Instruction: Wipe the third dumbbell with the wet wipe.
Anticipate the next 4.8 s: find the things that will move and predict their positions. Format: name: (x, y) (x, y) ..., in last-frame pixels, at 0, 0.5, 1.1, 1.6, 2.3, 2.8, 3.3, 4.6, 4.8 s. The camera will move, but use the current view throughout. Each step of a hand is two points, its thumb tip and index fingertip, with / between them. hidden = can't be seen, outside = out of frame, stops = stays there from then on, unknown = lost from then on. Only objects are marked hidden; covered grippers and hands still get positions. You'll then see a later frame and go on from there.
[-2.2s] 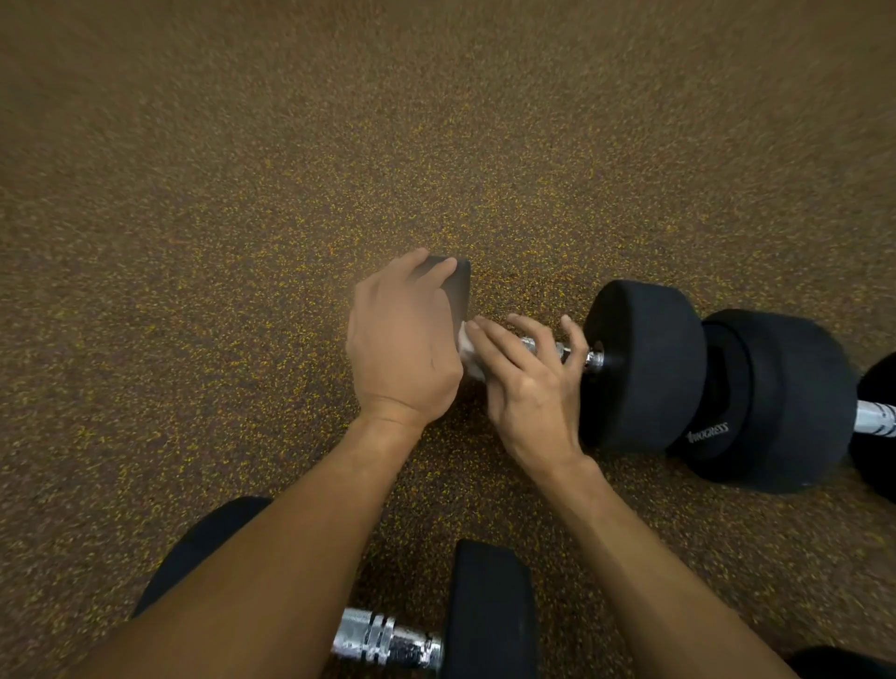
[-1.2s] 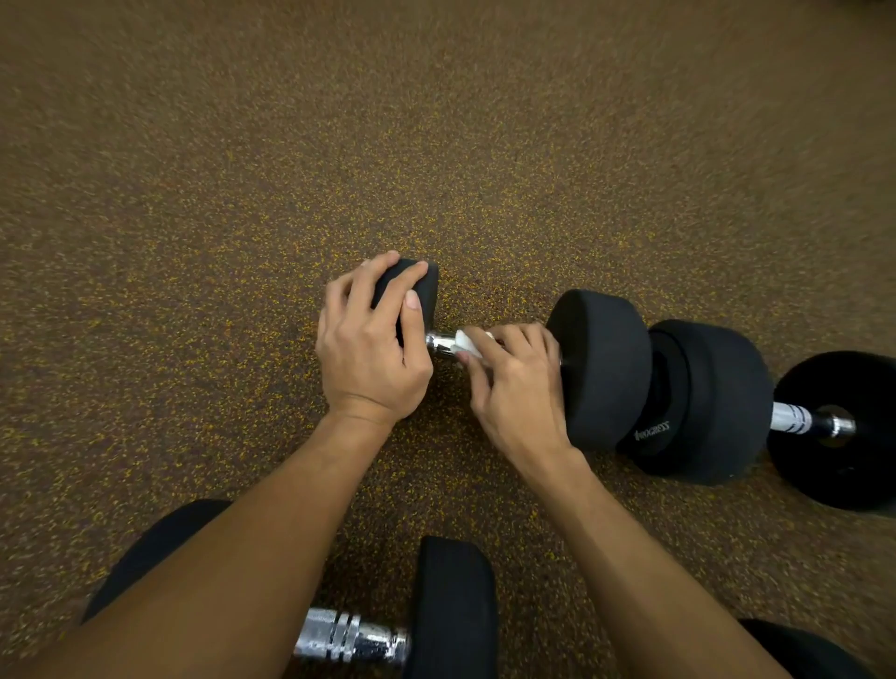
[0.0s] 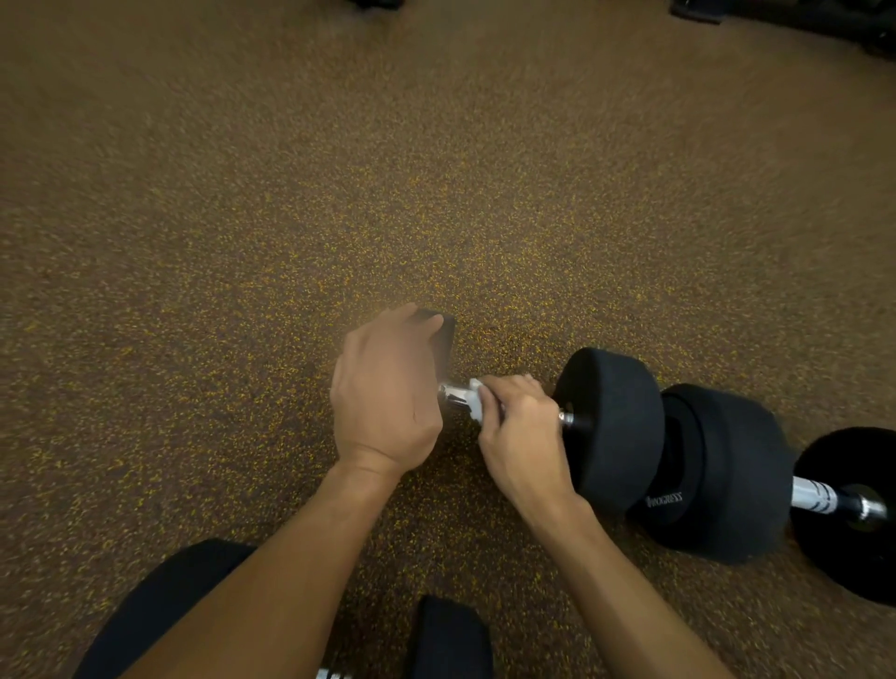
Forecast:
white wet wipe: (476, 400) (483, 404) (482, 404) (475, 401) (481, 401) (480, 399) (463, 392) (498, 411) (498, 417)
left hand: (420, 347)/(429, 318) (419, 348)/(430, 319) (419, 349)/(430, 319) (420, 346)/(431, 317) (420, 346)/(431, 318) (420, 345)/(431, 317) (420, 348)/(431, 318) (478, 409)/(511, 373) (482, 425)/(496, 363)
right hand: (487, 388)/(476, 384) (500, 393)/(487, 389) (496, 407)/(490, 394) (489, 403)/(484, 387) (475, 404)/(482, 387) (477, 406)/(484, 385) (471, 402)/(474, 374) (511, 428)/(499, 407) (512, 427)/(495, 397)

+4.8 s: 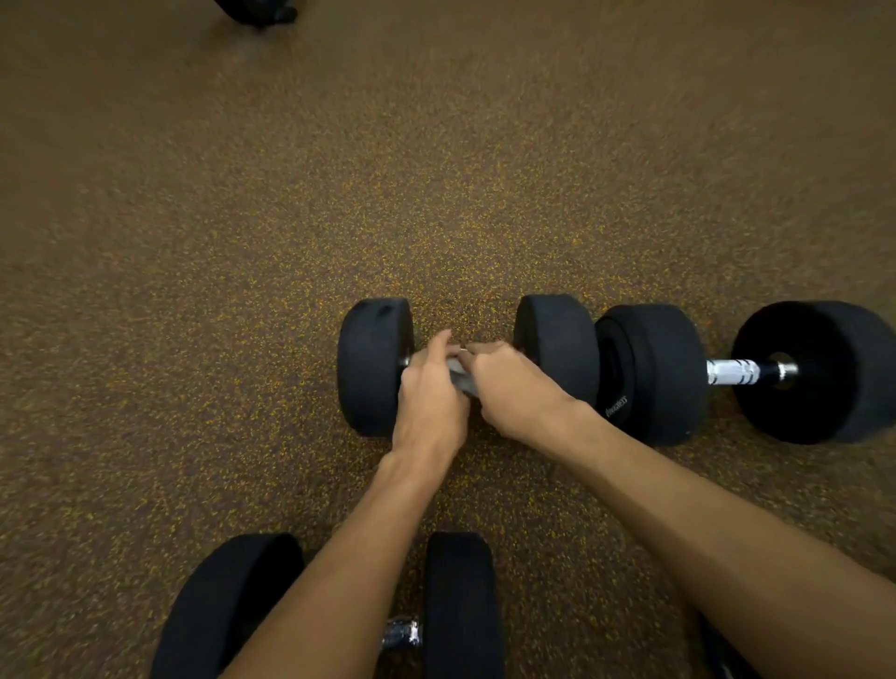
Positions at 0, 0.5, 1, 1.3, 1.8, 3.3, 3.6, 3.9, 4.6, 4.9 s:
white wet wipe: (461, 374) (475, 371) (480, 368) (485, 371) stops
left hand: (447, 383)/(447, 328) (466, 359)/(468, 346) (476, 356)/(475, 355) (477, 355)/(478, 349) (477, 349)/(477, 350) (482, 366)/(483, 350) (480, 376)/(481, 360) (481, 369)/(480, 351) (480, 374)/(477, 349) (485, 368)/(485, 349)
right hand: (474, 379)/(455, 358) (519, 317)/(510, 293) (522, 300)/(515, 291) (525, 296)/(519, 289) (526, 299)/(520, 290) (526, 300)/(519, 296) (524, 299)/(519, 295) (527, 297)/(520, 293) stops

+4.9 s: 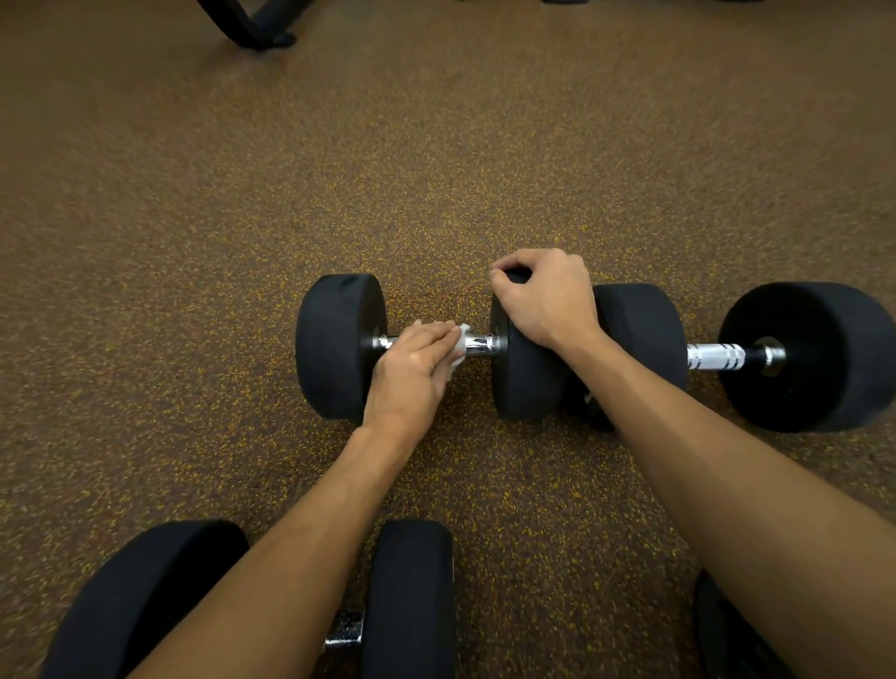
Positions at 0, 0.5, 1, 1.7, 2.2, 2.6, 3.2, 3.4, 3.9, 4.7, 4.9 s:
white wet wipe: (459, 344) (460, 348) (457, 344) (446, 343) (454, 341) (488, 340) (489, 338) (492, 337) (476, 333) (487, 345) (472, 344)
left hand: (457, 349)/(457, 330) (456, 338)/(462, 326) (454, 358)/(451, 335) (443, 362)/(439, 334) (452, 346)/(453, 329) (485, 331)/(486, 318) (487, 340)/(490, 329) (485, 340)/(490, 335) (475, 321)/(475, 323) (492, 326)/(490, 331) (483, 339)/(477, 333)

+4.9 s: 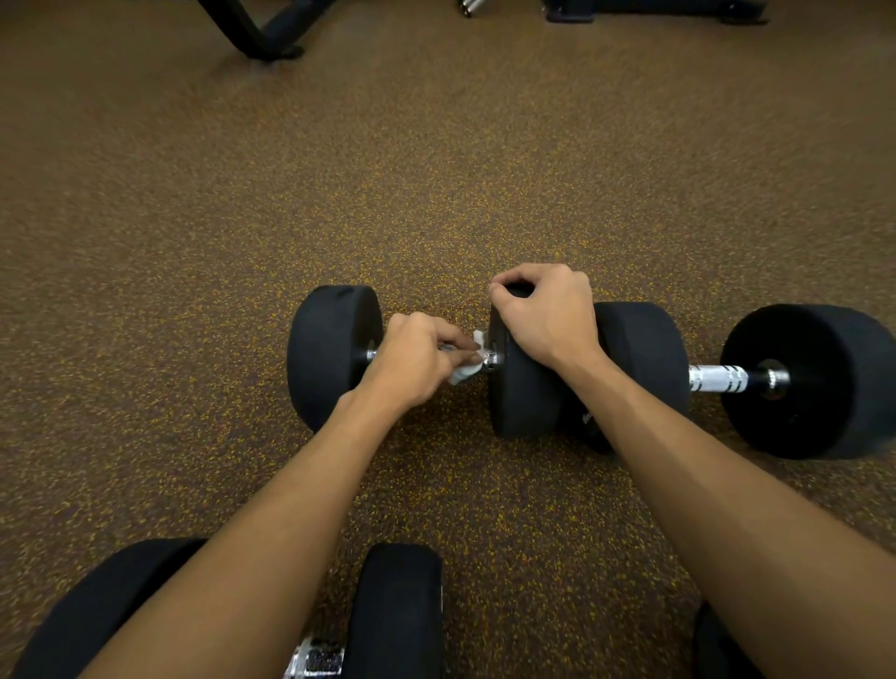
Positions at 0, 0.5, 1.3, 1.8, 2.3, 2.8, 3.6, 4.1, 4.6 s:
white wet wipe: (469, 360) (482, 356) (486, 358) (479, 358) (485, 356) (487, 362) (469, 359) (488, 353) (488, 356)
left hand: (480, 356)/(474, 349) (487, 347)/(488, 337) (481, 344)/(480, 349) (478, 336)/(474, 335) (488, 362)/(488, 348) (486, 353)/(488, 339) (468, 374)/(461, 355) (482, 357)/(485, 345) (485, 344)/(482, 344)

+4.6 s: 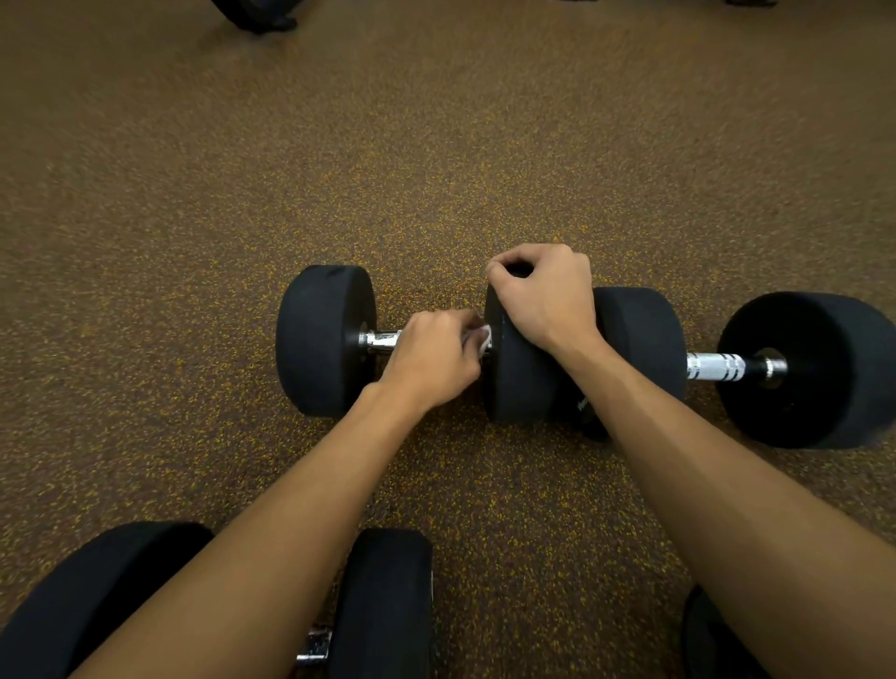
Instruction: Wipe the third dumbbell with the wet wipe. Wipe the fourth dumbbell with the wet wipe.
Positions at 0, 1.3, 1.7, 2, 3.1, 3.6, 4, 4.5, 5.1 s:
white wet wipe: (483, 340) (319, 395) (93, 627) (122, 662) (147, 650) (153, 645) (153, 643) (172, 639) (192, 653)
left hand: (481, 328)/(478, 329) (305, 372)/(307, 382) (62, 603)/(66, 611) outside (60, 577)/(115, 544) (64, 570)/(117, 538) (57, 578)/(111, 543) (57, 579)/(117, 538) (56, 583)/(111, 544)
right hand: (497, 260)/(490, 264) (346, 352)/(336, 337) (114, 606)/(115, 603) (139, 638)/(137, 639) (155, 654)/(154, 629) (157, 649)/(152, 615) (152, 657)/(156, 627) (156, 641)/(160, 621) (191, 654)/(191, 638)

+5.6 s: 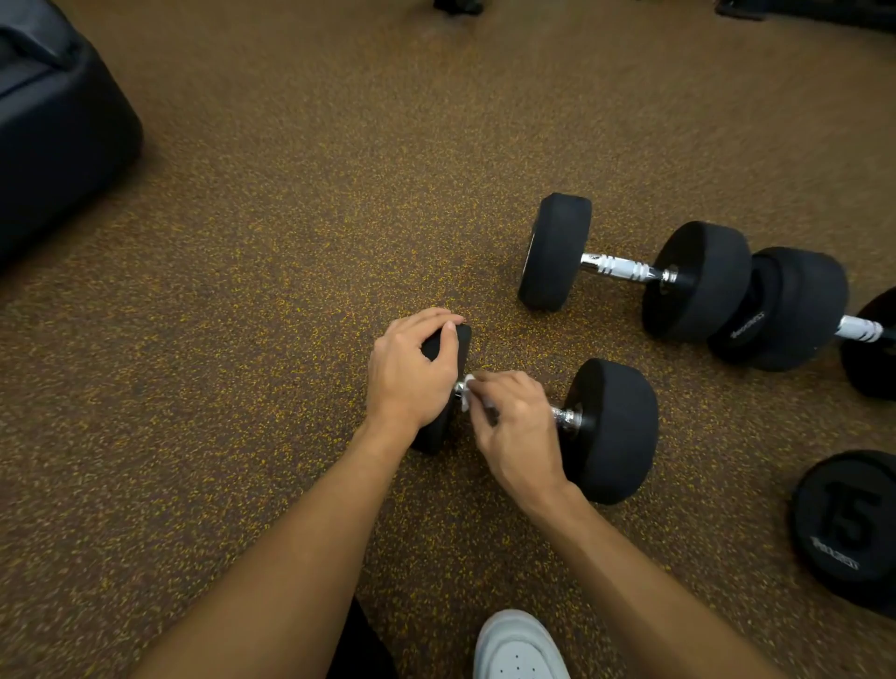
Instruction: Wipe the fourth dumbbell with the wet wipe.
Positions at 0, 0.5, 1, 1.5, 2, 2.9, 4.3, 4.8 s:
right hand: (473, 395)/(471, 385) (473, 373)/(465, 370) (476, 374)/(468, 375) (474, 376)/(466, 385) (491, 376)/(483, 387) (466, 400)/(471, 396) (493, 389)/(489, 378) (478, 388)/(474, 375)

